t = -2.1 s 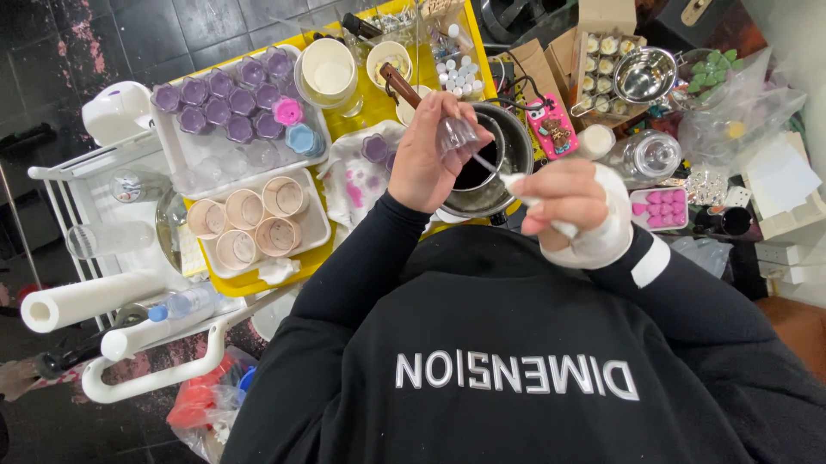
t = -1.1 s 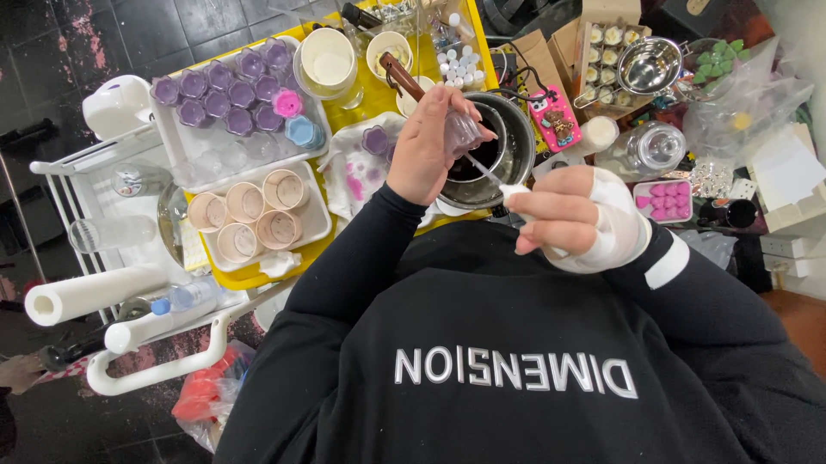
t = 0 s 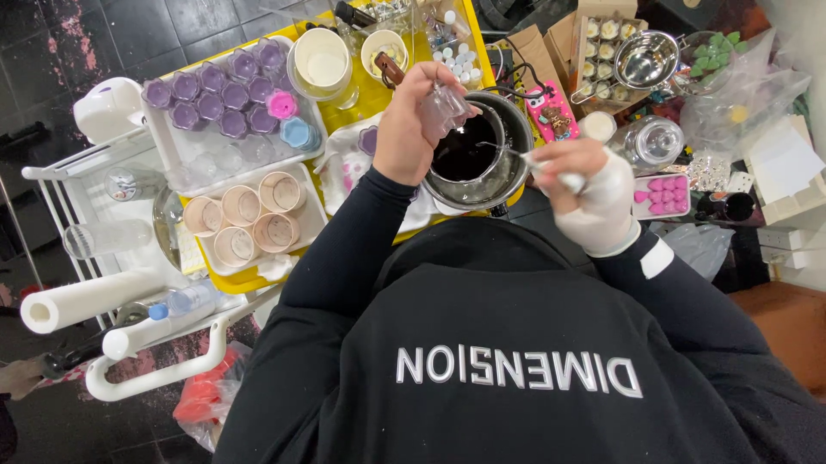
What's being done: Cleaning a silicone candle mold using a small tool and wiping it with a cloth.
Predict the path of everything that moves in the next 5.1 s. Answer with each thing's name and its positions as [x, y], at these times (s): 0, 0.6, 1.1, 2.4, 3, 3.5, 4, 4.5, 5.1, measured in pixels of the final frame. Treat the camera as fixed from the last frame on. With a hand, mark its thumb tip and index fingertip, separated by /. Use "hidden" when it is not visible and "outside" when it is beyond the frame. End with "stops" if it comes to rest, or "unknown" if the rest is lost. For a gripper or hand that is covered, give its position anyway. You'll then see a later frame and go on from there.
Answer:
clear plastic candle mold: [443, 110] [462, 104] [470, 118] [464, 115] [465, 111] [462, 119] stops
small metal tool with white wrapped handle: [532, 160] [557, 154] [520, 189] [534, 181] [525, 155] [525, 168] [533, 168] [522, 167] [521, 177]
left hand: [423, 79]/[446, 81] [442, 72]/[468, 70] [453, 83]/[476, 87] [445, 78]/[469, 86] [424, 72]/[461, 84] [436, 82]/[457, 96] [406, 84]/[451, 100] [413, 86]/[455, 98] [417, 88]/[457, 98]
right hand: [540, 172]/[553, 167] [575, 179]/[610, 168] [519, 225]/[543, 222] [531, 212]/[561, 207] [525, 185]/[555, 180] [524, 200]/[553, 195] [539, 199]/[571, 191] [517, 203]/[548, 196] [519, 208]/[545, 210]

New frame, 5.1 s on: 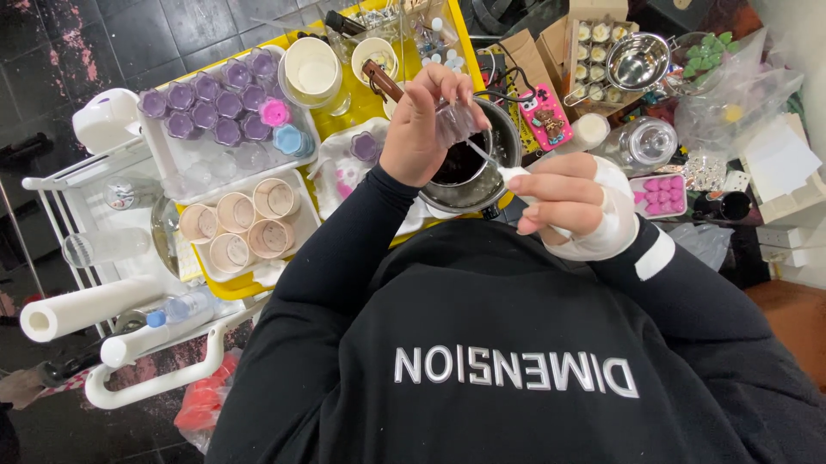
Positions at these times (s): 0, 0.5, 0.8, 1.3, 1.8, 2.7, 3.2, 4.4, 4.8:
clear plastic candle mold: [456, 122] [453, 115] [436, 115] [441, 158] [429, 204] [319, 201] [272, 132] hidden hidden
small metal tool with white wrapped handle: [514, 177] [525, 186] [535, 162] [508, 152] [472, 181] [461, 170] [458, 155] [484, 158] [494, 165]
left hand: [409, 90]/[449, 99] [402, 80]/[444, 92] [382, 69]/[428, 85] [412, 146]/[428, 125] [443, 223]/[427, 178] [343, 208]/[310, 181] [290, 149]/[264, 118] [427, 201]/[403, 159] [427, 194]/[406, 162]
right hand: [513, 208]/[538, 209] [525, 218]/[552, 211] [547, 171]/[566, 163] [511, 168]/[523, 159] [482, 198]/[480, 185] [465, 184]/[468, 177] [463, 168]/[469, 160] [484, 185]/[471, 170] [496, 191]/[493, 175]

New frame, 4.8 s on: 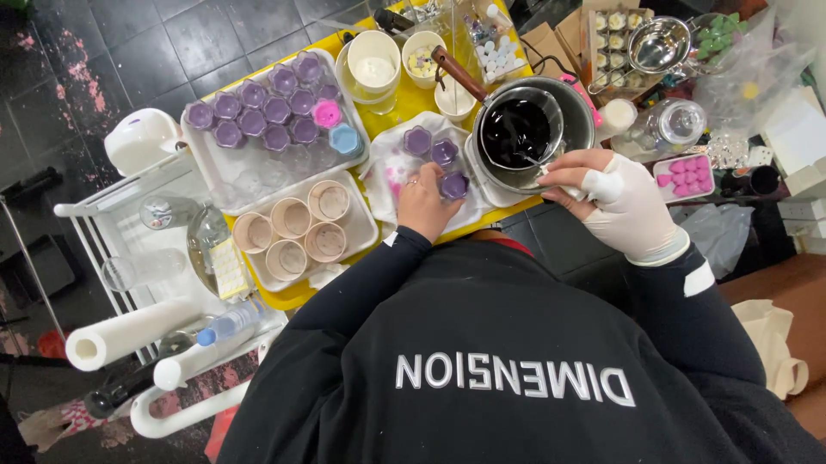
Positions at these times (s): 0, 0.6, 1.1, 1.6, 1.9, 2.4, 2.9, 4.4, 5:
small metal tool with white wrapped handle: [545, 171] [565, 174] [573, 172] [589, 154] [596, 147] [597, 148] [602, 154] [564, 209] [563, 216]
flower-shaped mold with purple wax: [454, 186] [409, 209] [414, 211] [428, 200] [452, 181] [472, 170] [486, 167] [502, 192] [503, 196]
left hand: [461, 202]/[439, 172] [421, 221]/[402, 196] [425, 222]/[406, 206] [450, 221]/[424, 187] [474, 214]/[457, 158] [499, 197]/[474, 152] [508, 181]/[477, 156] [520, 213]/[500, 175] [520, 217]/[500, 179]
right hand: [547, 198]/[546, 183] [567, 197]/[566, 179] [579, 192]/[582, 176] [609, 154]/[614, 142] [608, 153]/[639, 119] [610, 153]/[631, 138] [611, 162]/[636, 148] [604, 228]/[603, 236] [572, 221]/[574, 218]

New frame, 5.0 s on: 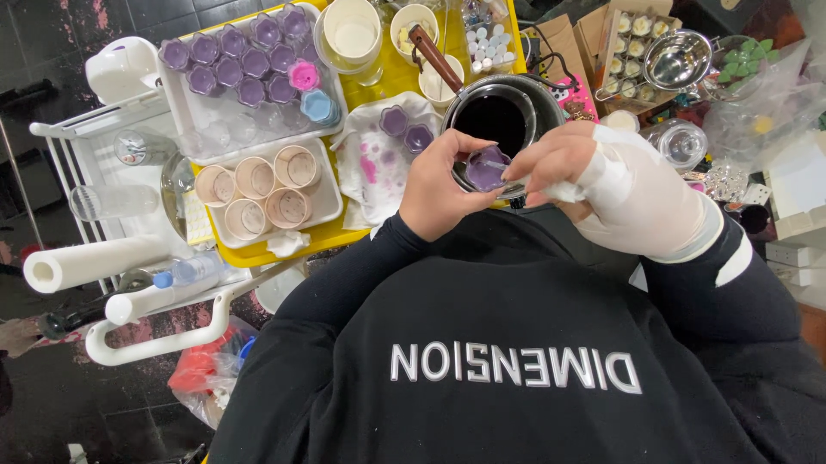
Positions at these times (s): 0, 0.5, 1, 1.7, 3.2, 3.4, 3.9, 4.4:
small metal tool with white wrapped handle: [534, 180] [538, 177] [537, 200] [552, 152] [550, 148] [540, 156] [546, 172] [584, 170]
flower-shaped mold with purple wax: [488, 169] [486, 161] [482, 148] [486, 151] [482, 152] [483, 152] [481, 151] [482, 162]
left hand: [499, 188]/[485, 146] [499, 180]/[484, 140] [504, 161]/[471, 132] [504, 162]/[473, 134] [497, 166]/[472, 134] [496, 168]/[476, 132] [494, 171]/[477, 129] [496, 183]/[484, 138]
right hand: [543, 190]/[543, 180] [551, 208]/[569, 202] [527, 238]/[538, 235] [567, 146]/[597, 148] [567, 156]/[596, 145] [548, 174]/[573, 156] [551, 202]/[579, 193] [595, 187]/[654, 169]

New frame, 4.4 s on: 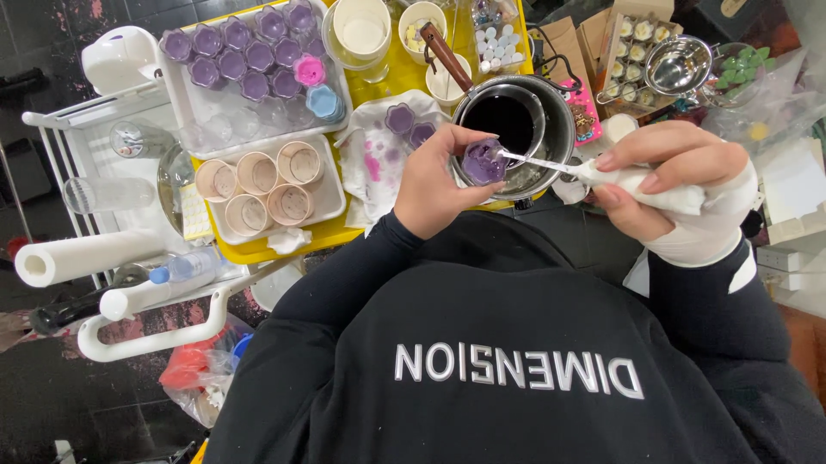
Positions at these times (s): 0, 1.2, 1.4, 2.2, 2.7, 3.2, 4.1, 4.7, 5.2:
small metal tool with white wrapped handle: [589, 173] [566, 166] [538, 185] [506, 217] [538, 200] [560, 154] [530, 195] [560, 160] [568, 155]
flower-shaped mold with purple wax: [485, 162] [490, 175] [490, 173] [490, 154] [487, 146] [489, 148] [485, 141] stops
left hand: [498, 183]/[487, 138] [499, 196]/[490, 155] [498, 195]/[489, 151] [499, 175]/[486, 131] [492, 171]/[476, 127] [496, 166]/[477, 129] [498, 162]/[480, 120] stops
right hand: [599, 190]/[659, 174] [566, 185]/[596, 154] [531, 203]/[550, 173] [543, 260]/[516, 251] [533, 214]/[562, 196] [552, 147]/[581, 141] [527, 223]/[530, 217] [577, 162]/[620, 161] [594, 150]/[626, 151]

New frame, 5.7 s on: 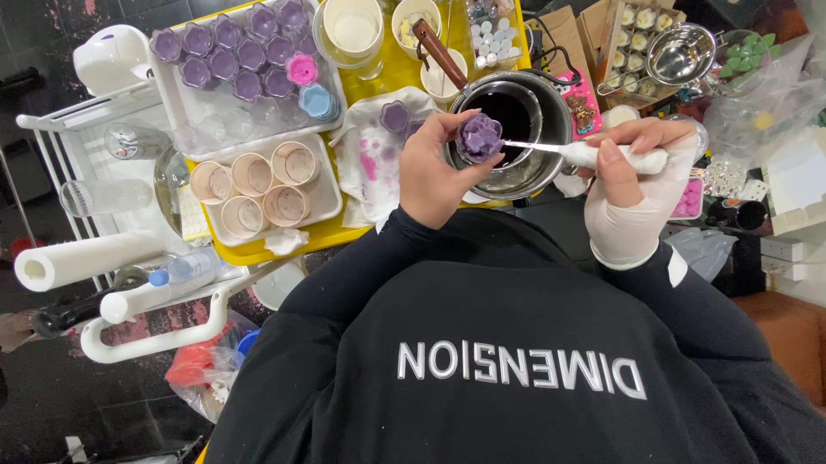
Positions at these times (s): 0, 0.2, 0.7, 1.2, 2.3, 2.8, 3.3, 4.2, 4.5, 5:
small metal tool with white wrapped handle: [574, 152] [571, 152] [579, 147] [583, 127] [534, 117] [548, 137] [543, 122] [532, 109] [539, 114] [546, 140]
flower-shaped mold with purple wax: [480, 137] [479, 137] [478, 136] [457, 140] [441, 152] [446, 152] stops
left hand: [495, 156]/[472, 117] [497, 154]/[471, 117] [495, 154]/[470, 117] [477, 154]/[447, 120] [466, 168]/[433, 132] [468, 166]/[438, 131] stops
right hand: [607, 147]/[641, 149] [601, 149]/[637, 146] [610, 137]/[643, 139] [610, 121]/[636, 119] [551, 110]/[563, 91] [557, 157]/[580, 150] [555, 123]/[572, 109] [544, 93]/[556, 82] [555, 106]/[568, 86] [565, 162]/[584, 160]

